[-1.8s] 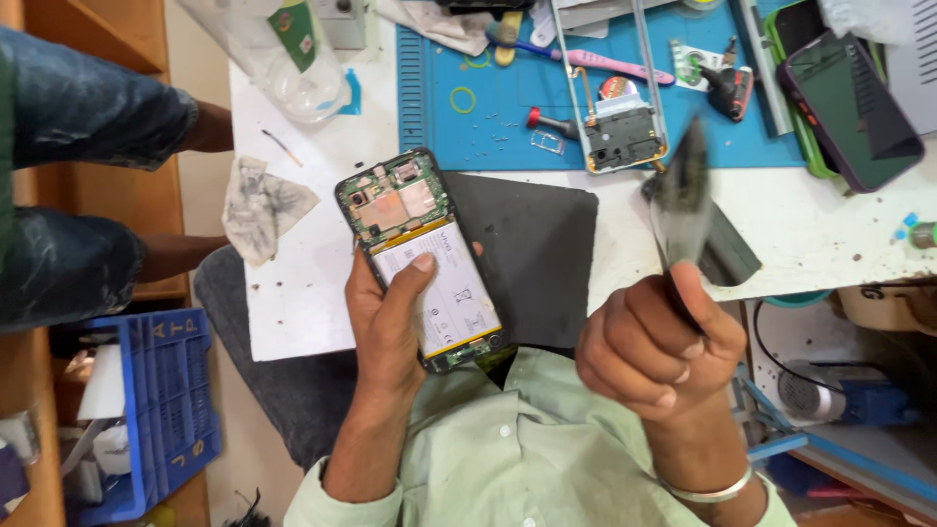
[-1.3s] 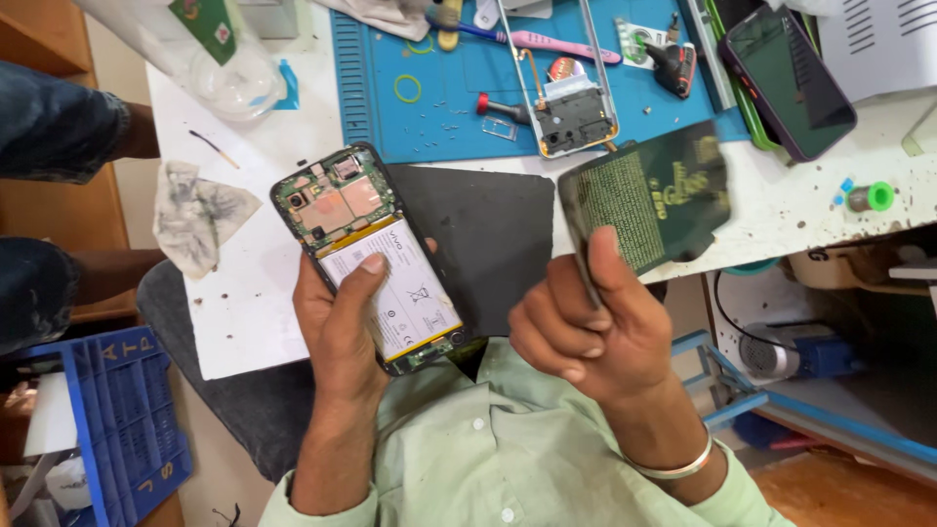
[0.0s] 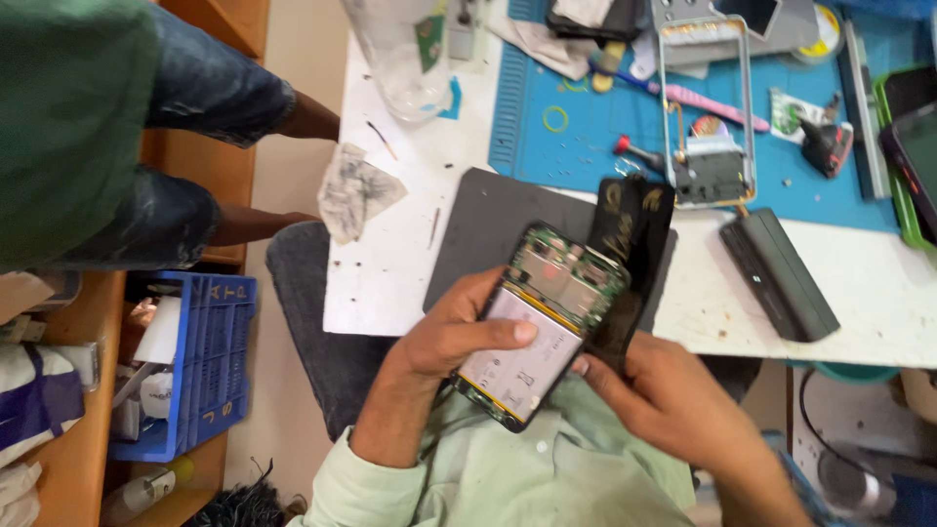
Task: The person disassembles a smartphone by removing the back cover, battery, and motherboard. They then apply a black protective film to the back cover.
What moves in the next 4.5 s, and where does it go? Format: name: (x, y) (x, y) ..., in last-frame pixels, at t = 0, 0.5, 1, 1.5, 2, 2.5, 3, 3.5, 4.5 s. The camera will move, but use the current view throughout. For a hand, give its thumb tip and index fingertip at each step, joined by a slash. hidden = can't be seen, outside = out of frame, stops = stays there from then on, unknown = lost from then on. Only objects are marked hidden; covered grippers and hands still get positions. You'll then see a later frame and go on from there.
opened smartphone with exposed motherboard: (540, 326) (528, 319) (541, 311) (502, 267) (502, 264) (494, 264) (494, 265) (494, 262) (495, 274)
white phone battery with yellow edges: (521, 353) (512, 347) (526, 340) (510, 295) (511, 291) (506, 291) (504, 293) (506, 291) (504, 303)
black film sheet with gold print: (630, 266) (619, 295) (647, 266) (710, 272) (641, 274) (701, 307) (700, 248) (668, 284) (656, 218)
left hand: (522, 330)/(548, 286) (514, 316)/(544, 271) (526, 318)/(548, 267) (498, 273)/(516, 231) (454, 250)/(517, 215) (428, 242)/(514, 217) (433, 248)/(513, 218) (449, 252)/(514, 218) (494, 257)/(522, 248)
right hand: (584, 366)/(586, 371) (610, 342)/(561, 354) (648, 297)/(594, 284) (713, 289)/(686, 241) (632, 303)/(633, 277) (596, 303)/(592, 291) (568, 282)/(579, 283) (553, 284)/(571, 276) (552, 296)/(560, 283)

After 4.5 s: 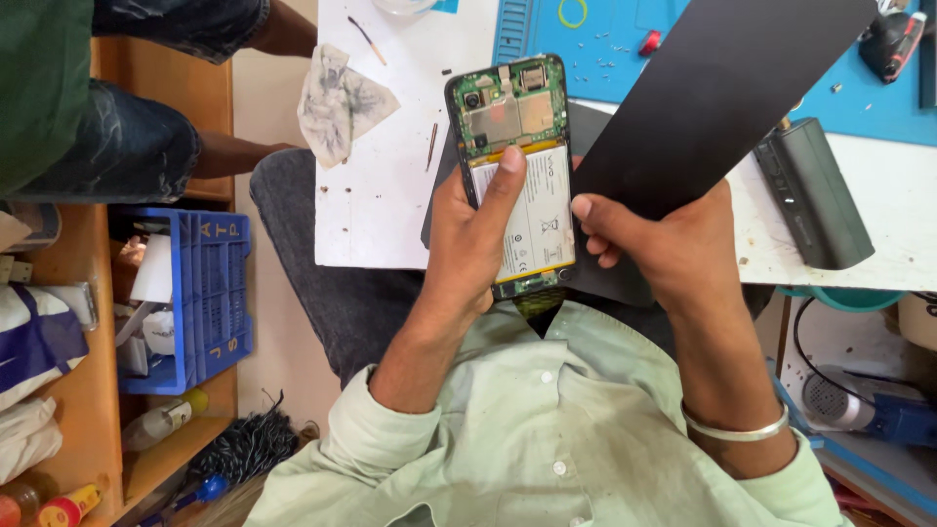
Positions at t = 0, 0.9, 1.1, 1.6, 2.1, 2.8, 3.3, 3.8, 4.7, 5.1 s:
opened smartphone with exposed motherboard: (515, 177) (519, 175) (519, 177) (536, 183) (519, 170) (533, 170) (541, 174) (531, 168) stops
white phone battery with yellow edges: (526, 211) (529, 212) (532, 214) (544, 219) (532, 205) (541, 204) (547, 205) (540, 200) stops
black film sheet with gold print: (714, 102) (725, 87) (732, 101) (720, 130) (715, 73) (690, 127) (697, 103) (667, 78) (625, 238) (644, 151)
left hand: (516, 154)/(546, 149) (542, 172)/(547, 156) (545, 174)/(551, 161) (559, 181)/(563, 175) (543, 161)/(544, 153) (552, 162)/(560, 156) (564, 154)/(570, 147) (552, 154)/(558, 147) (563, 169)/(562, 150) (562, 170)/(565, 160)
right hand: (580, 202)/(590, 188) (591, 198)/(606, 202) (592, 196)/(608, 190) (596, 195)/(610, 195) (589, 183)/(597, 166) (596, 217)/(608, 198) (598, 200)/(607, 219) (599, 193)/(618, 208) (621, 189)/(609, 162) (600, 176)/(603, 179)

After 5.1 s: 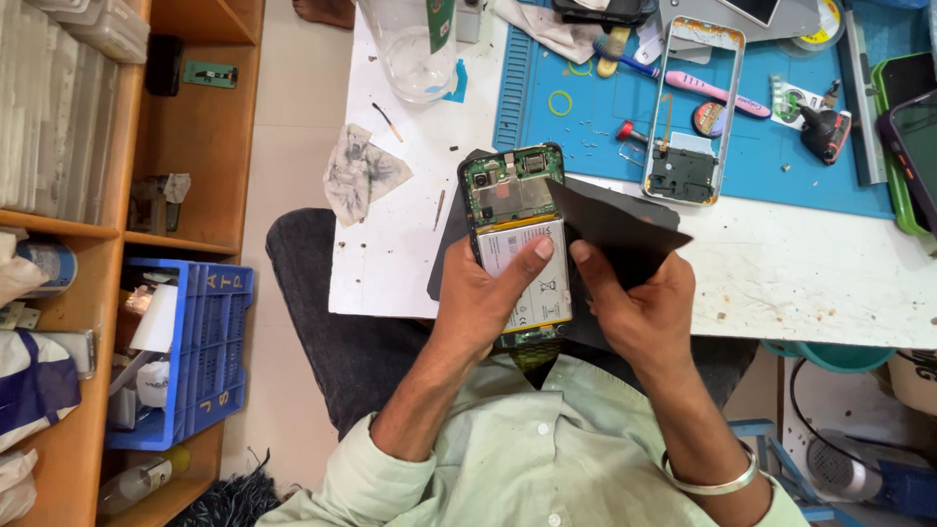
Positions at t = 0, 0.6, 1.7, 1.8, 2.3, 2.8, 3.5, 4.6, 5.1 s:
opened smartphone with exposed motherboard: (520, 247) (517, 248) (507, 250) (510, 253) (471, 252) (365, 272) (368, 277) (372, 266) (383, 262)
white phone battery with yellow edges: (527, 275) (523, 278) (522, 280) (525, 282) (484, 280) (383, 300) (391, 305) (398, 297) (410, 291)
black film sheet with gold print: (615, 231) (660, 196) (679, 201) (620, 258) (866, 146) (805, 199) (766, 188) stops
dark gray rectangular work mat: (586, 234) (586, 234) (586, 234) (586, 234) (586, 234) (586, 234) (594, 253) (575, 207) (575, 207)
left hand: (547, 246)/(549, 236) (540, 245)/(547, 240) (525, 249)/(533, 239) (530, 255)/(536, 246) (466, 244)/(481, 223) (291, 276)/(371, 240) (303, 282)/(383, 252) (323, 272)/(388, 239) (333, 260)/(382, 227)
right hand: (580, 250)/(582, 253) (581, 244)/(584, 244) (575, 270)/(584, 262) (576, 266)/(584, 261) (735, 215)/(751, 214) (772, 245)/(829, 225) (618, 359)/(632, 292) (725, 116)/(826, 55) (707, 198)/(702, 179)

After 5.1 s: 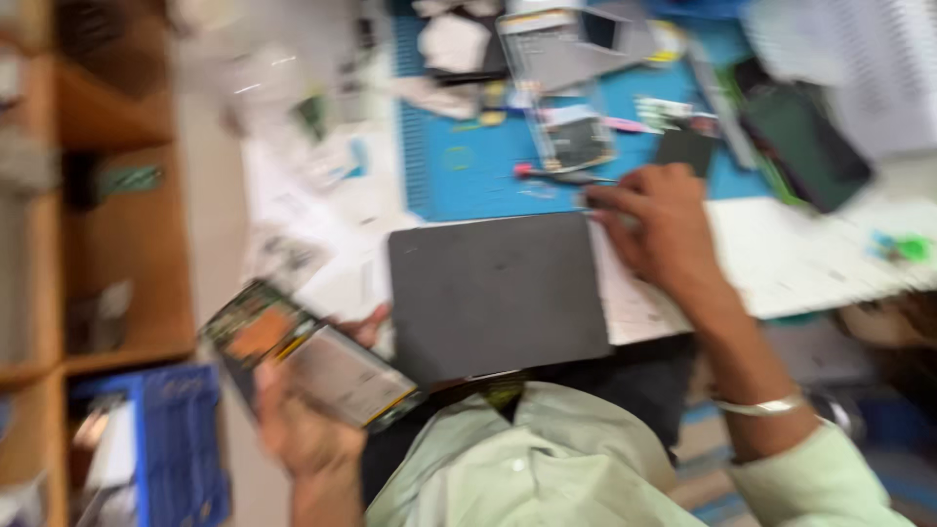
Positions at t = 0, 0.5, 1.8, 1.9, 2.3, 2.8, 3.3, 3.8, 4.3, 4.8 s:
opened smartphone with exposed motherboard: (312, 357) (444, 440) (386, 298) (386, 297) (400, 297) (413, 309) (410, 311) (399, 309) (384, 319) (402, 322)
white phone battery with yellow edges: (346, 378) (467, 462) (401, 320) (398, 319) (412, 321) (423, 338) (423, 341) (415, 337) (398, 356) (403, 361)
small metal razor blade: (589, 199) hidden (440, 283) (439, 282) (462, 293) (474, 313) (475, 315) (464, 319) (467, 322) (516, 266)
left hand: (257, 371)/(304, 321) (422, 406)/(464, 381) (390, 294)/(409, 274) (393, 295)/(412, 274) (422, 296)/(423, 271) (431, 319)/(433, 284) (447, 323)/(414, 271) (448, 302)/(337, 259) (398, 315)/(325, 240) (431, 330)/(329, 226)

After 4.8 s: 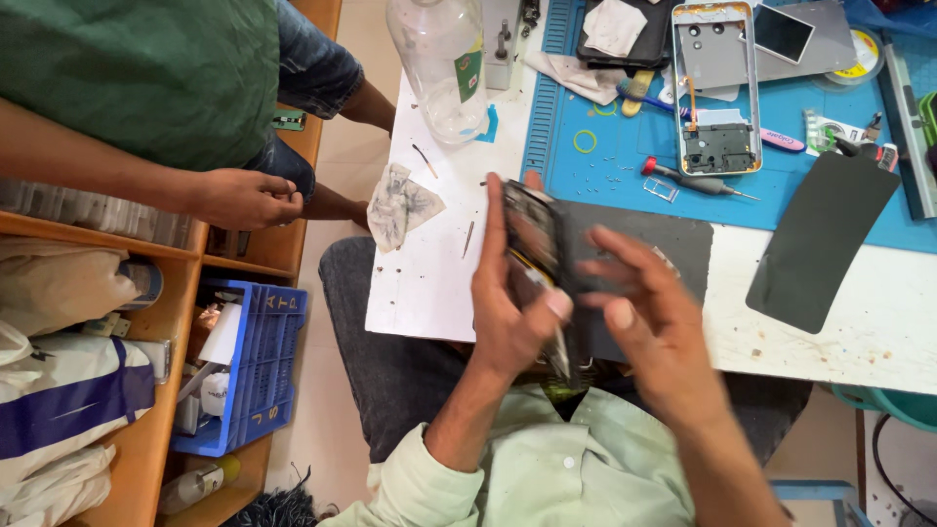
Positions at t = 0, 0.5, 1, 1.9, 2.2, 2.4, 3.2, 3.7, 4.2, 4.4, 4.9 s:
opened smartphone with exposed motherboard: (539, 278) (633, 311) (662, 292) (814, 294) (730, 305) (721, 302) (729, 305) (672, 312) (601, 271) (605, 277) (625, 288)
white phone battery with yellow edges: (539, 310) (595, 336) (578, 318) (505, 260) (509, 273) stops
left hand: (571, 290)/(494, 173) (658, 373)/(585, 191) (611, 362)/(545, 223) (541, 233)/(491, 172) (593, 297)/(576, 247) (658, 373)/(613, 320) (626, 358)/(610, 324) (611, 361)/(624, 342) (581, 281)/(611, 267) (594, 292)/(617, 262) (614, 297)/(627, 266)
right hand: (619, 302)/(613, 239) (707, 392)/(629, 263) (774, 370)/(687, 240) outside/(864, 246) (885, 286)/(754, 235) (875, 281)/(723, 251) (872, 282)/(725, 254) (791, 252)/(664, 228) (690, 280)/(669, 254) (663, 286)/(677, 257) (643, 274)/(651, 261)

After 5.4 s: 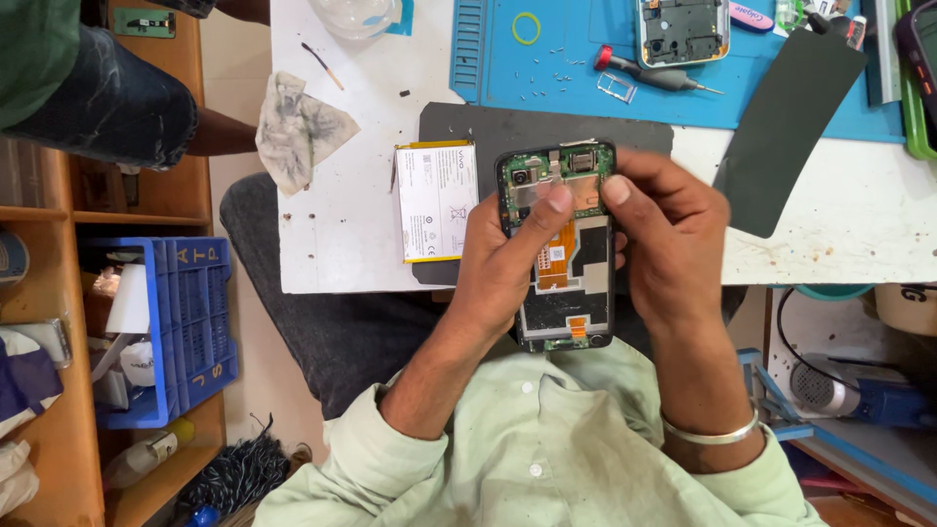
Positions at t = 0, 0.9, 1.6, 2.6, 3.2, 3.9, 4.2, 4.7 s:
opened smartphone with exposed motherboard: (561, 246) (595, 243) (611, 264) (602, 287) (585, 263) (553, 304) (555, 308) (560, 308)
left hand: (560, 193)/(586, 187) (614, 220)/(608, 199) (621, 284)/(602, 260) (617, 307)/(598, 275) (602, 289)/(591, 262) (563, 302)/(569, 309) (566, 307)/(573, 307) (589, 307)/(595, 302)
right hand: (619, 183)/(613, 164) (620, 184)/(608, 179) (617, 256)/(613, 235) (598, 276)/(600, 257) (588, 259)/(601, 221) (636, 292)/(637, 267) (633, 305)/(636, 273) (667, 291)/(655, 268)

